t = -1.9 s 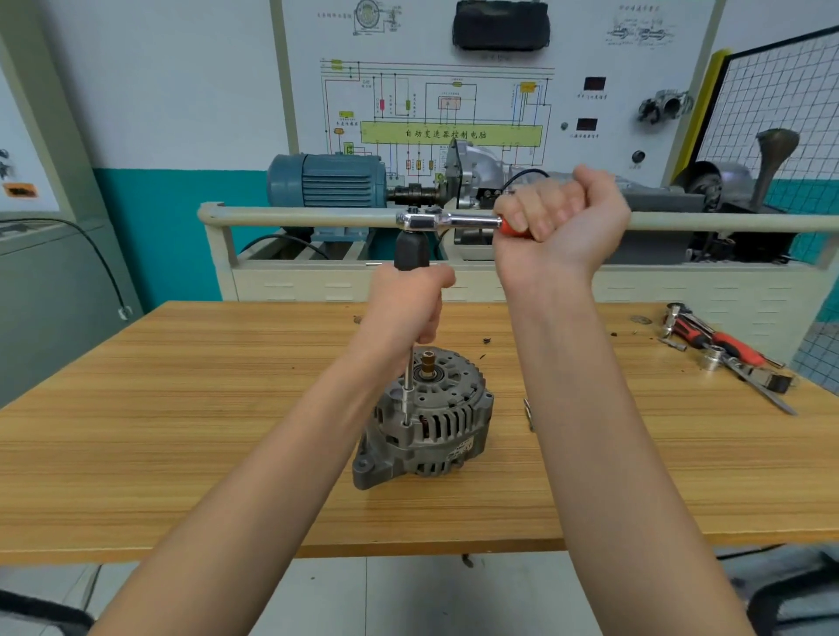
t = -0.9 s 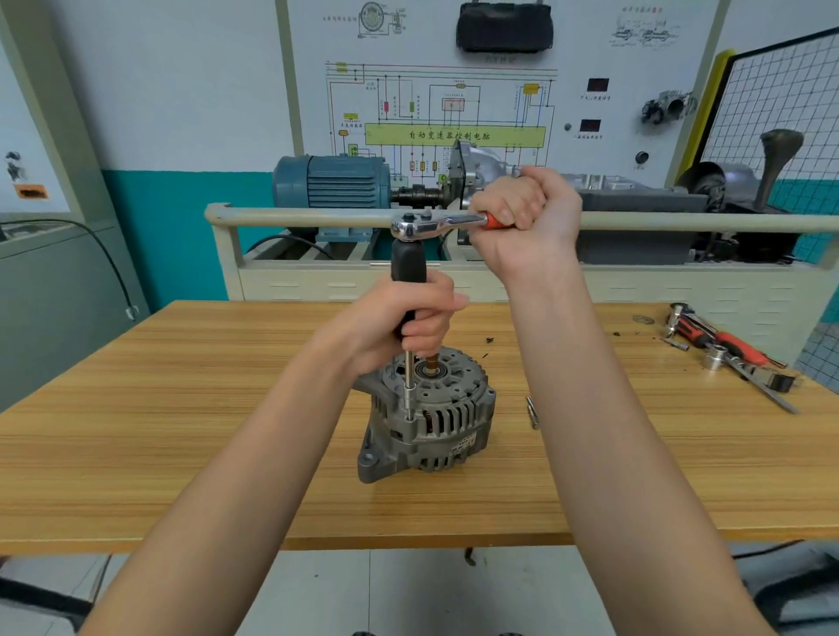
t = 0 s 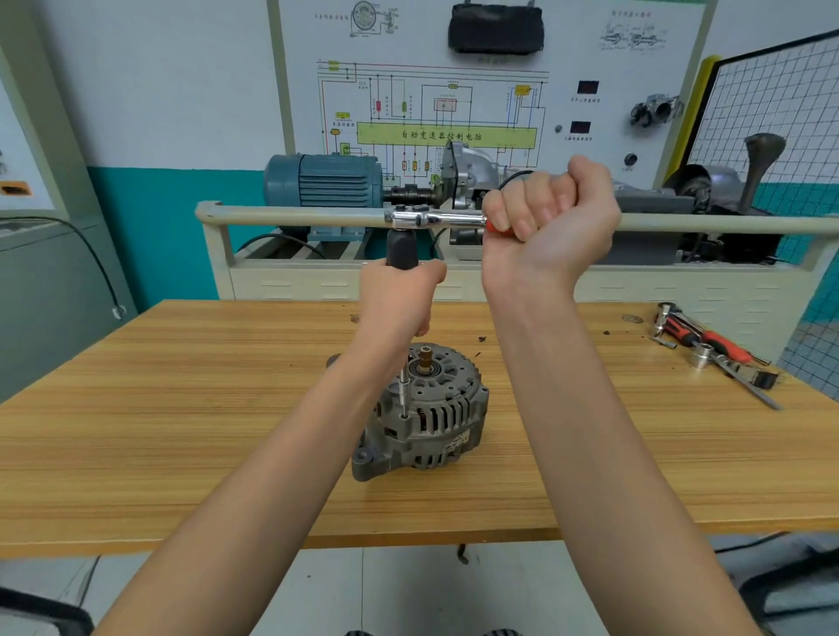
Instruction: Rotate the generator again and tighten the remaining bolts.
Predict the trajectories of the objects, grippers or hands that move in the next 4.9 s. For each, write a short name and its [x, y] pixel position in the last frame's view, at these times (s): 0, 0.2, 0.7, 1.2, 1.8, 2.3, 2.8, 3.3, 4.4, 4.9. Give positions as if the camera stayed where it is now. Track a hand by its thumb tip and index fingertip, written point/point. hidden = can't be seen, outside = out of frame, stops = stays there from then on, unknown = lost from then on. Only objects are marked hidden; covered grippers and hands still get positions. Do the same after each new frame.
left hand: [438, 279]/[421, 285] [464, 293]/[417, 298] [457, 293]/[423, 297] [442, 286]/[424, 287] [447, 289]/[427, 290] [438, 286]/[422, 288] [441, 284]/[423, 290] [460, 289]/[415, 300] [464, 301]/[411, 309] [467, 304]/[423, 305]
right hand: [548, 161]/[565, 213] [528, 159]/[560, 198] [541, 155]/[569, 199] [554, 153]/[573, 208] [559, 155]/[579, 210] [549, 161]/[563, 213] [541, 169]/[561, 212] [529, 171]/[559, 208] [525, 155]/[559, 194] [550, 155]/[577, 199]

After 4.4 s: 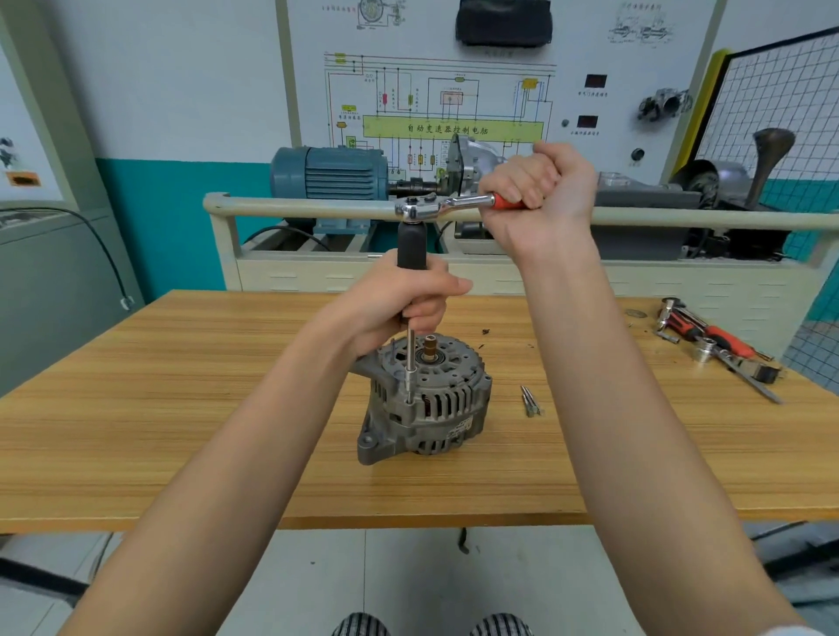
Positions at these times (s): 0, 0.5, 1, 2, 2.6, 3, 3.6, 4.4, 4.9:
left hand: [469, 289]/[418, 295] [472, 292]/[430, 292] [443, 275]/[427, 280] [472, 281]/[431, 294] [468, 290]/[428, 297] [472, 297]/[419, 302] [466, 288]/[417, 299] [467, 272]/[428, 285] [473, 285]/[422, 293]
right hand: [531, 145]/[563, 183] [555, 146]/[582, 188] [556, 140]/[571, 198] [532, 167]/[561, 202] [530, 164]/[559, 202] [549, 144]/[577, 191] [544, 139]/[571, 186] [536, 159]/[564, 198] [536, 152]/[565, 194]

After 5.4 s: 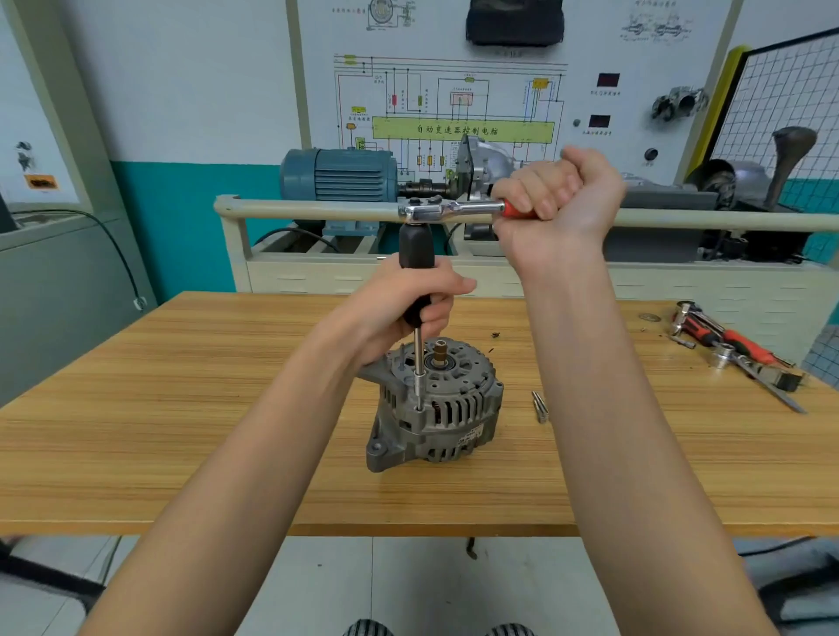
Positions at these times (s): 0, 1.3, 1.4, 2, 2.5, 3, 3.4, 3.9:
left hand: [479, 292]/[434, 301] [489, 294]/[437, 302] [491, 279]/[439, 294] [490, 287]/[438, 296] [477, 290]/[429, 303] [476, 284]/[446, 289] [440, 278]/[427, 283] [460, 279]/[436, 289]
right hand: [551, 150]/[581, 191] [545, 157]/[579, 196] [551, 161]/[582, 199] [553, 160]/[584, 200] [547, 146]/[580, 189] [569, 144]/[595, 193] [562, 150]/[579, 211] [559, 160]/[582, 201]

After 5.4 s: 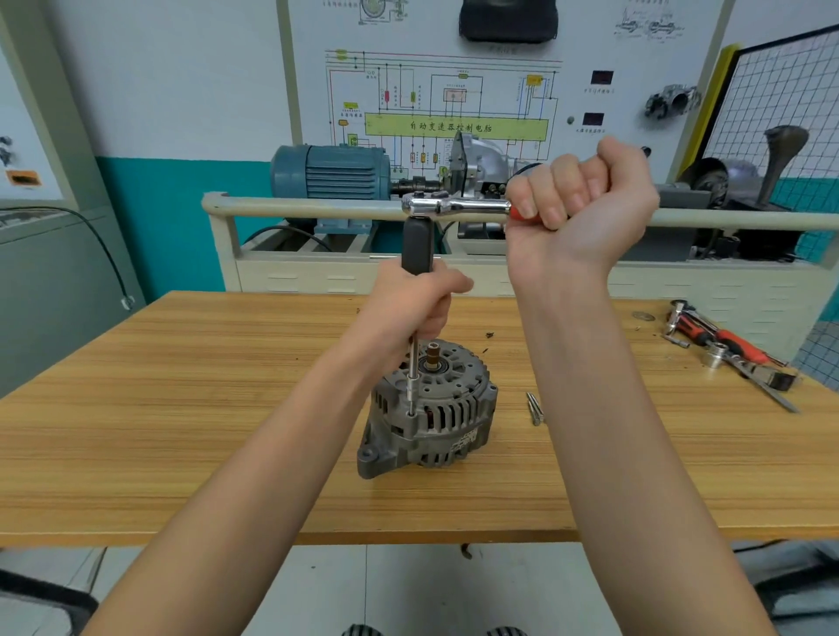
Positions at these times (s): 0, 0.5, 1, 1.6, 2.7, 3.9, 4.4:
left hand: [468, 285]/[438, 293] [458, 273]/[432, 289] [462, 276]/[438, 287] [463, 275]/[436, 287] [458, 281]/[431, 293] [460, 277]/[437, 289] [480, 286]/[424, 305]
right hand: [580, 140]/[601, 200] [581, 145]/[596, 206] [576, 164]/[599, 213] [587, 157]/[602, 220] [563, 156]/[590, 201] [575, 156]/[597, 201] [561, 149]/[589, 191]

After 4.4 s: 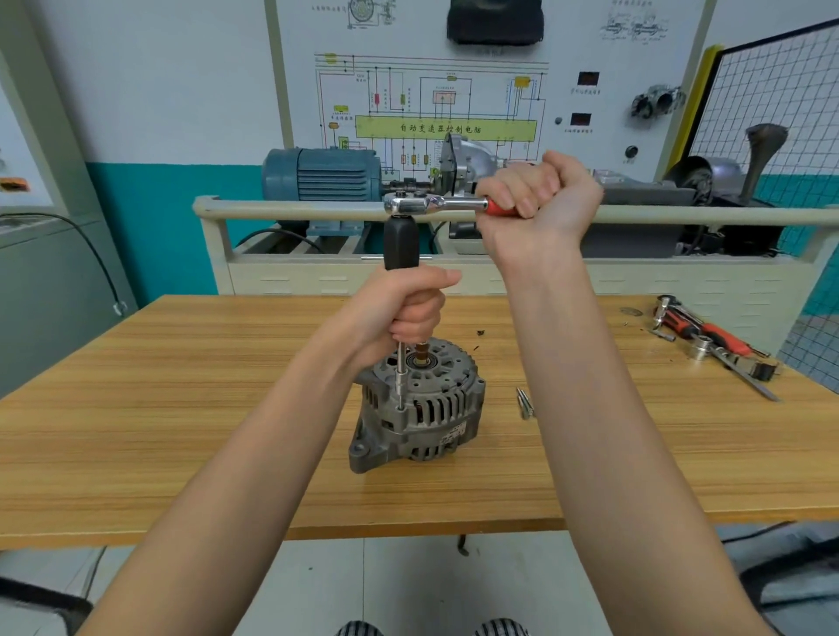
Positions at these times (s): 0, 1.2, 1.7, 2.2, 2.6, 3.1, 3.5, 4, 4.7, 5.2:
left hand: [463, 282]/[408, 300] [456, 287]/[417, 295] [456, 292]/[406, 306] [456, 286]/[415, 299] [429, 277]/[415, 283] [439, 283]/[417, 288] [456, 295]/[404, 309] [458, 296]/[414, 302] [461, 288]/[420, 300] [438, 268]/[415, 285]
right hand: [537, 149]/[563, 189] [542, 152]/[566, 196] [528, 149]/[553, 192] [536, 138]/[559, 186] [547, 140]/[552, 205] [550, 158]/[568, 207] [526, 145]/[553, 186] [547, 140]/[567, 192] [545, 146]/[570, 191] [555, 144]/[562, 199]

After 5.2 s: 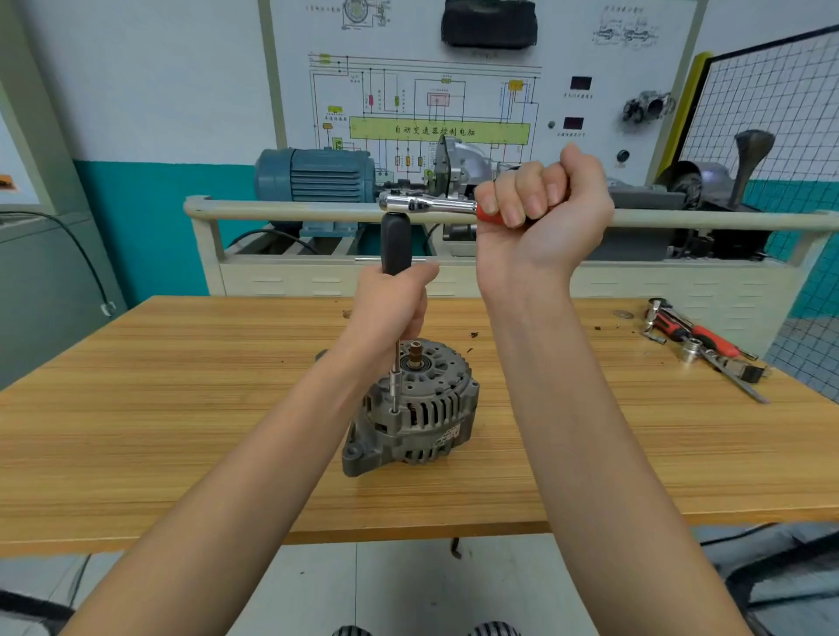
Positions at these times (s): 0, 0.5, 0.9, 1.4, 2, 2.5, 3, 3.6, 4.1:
red-handled ratchet wrench with black socket driver: [406, 205] [377, 158] [323, 225] [349, 242] [388, 176] [407, 200] [413, 211] [397, 203] [408, 206]
left hand: [432, 271]/[409, 287] [416, 234]/[376, 254] [352, 283]/[320, 300] [371, 295]/[343, 311] [426, 241]/[396, 270] [439, 263]/[409, 287] [440, 274]/[414, 301] [430, 266]/[411, 281] [451, 268]/[408, 286]
right hand: [549, 148]/[556, 202] [492, 115]/[498, 130] [373, 334]/[382, 341] [376, 401]/[380, 399] [476, 197]/[466, 191] [541, 154]/[522, 183] [563, 158]/[547, 191] [520, 157]/[503, 202] [519, 169]/[535, 198]

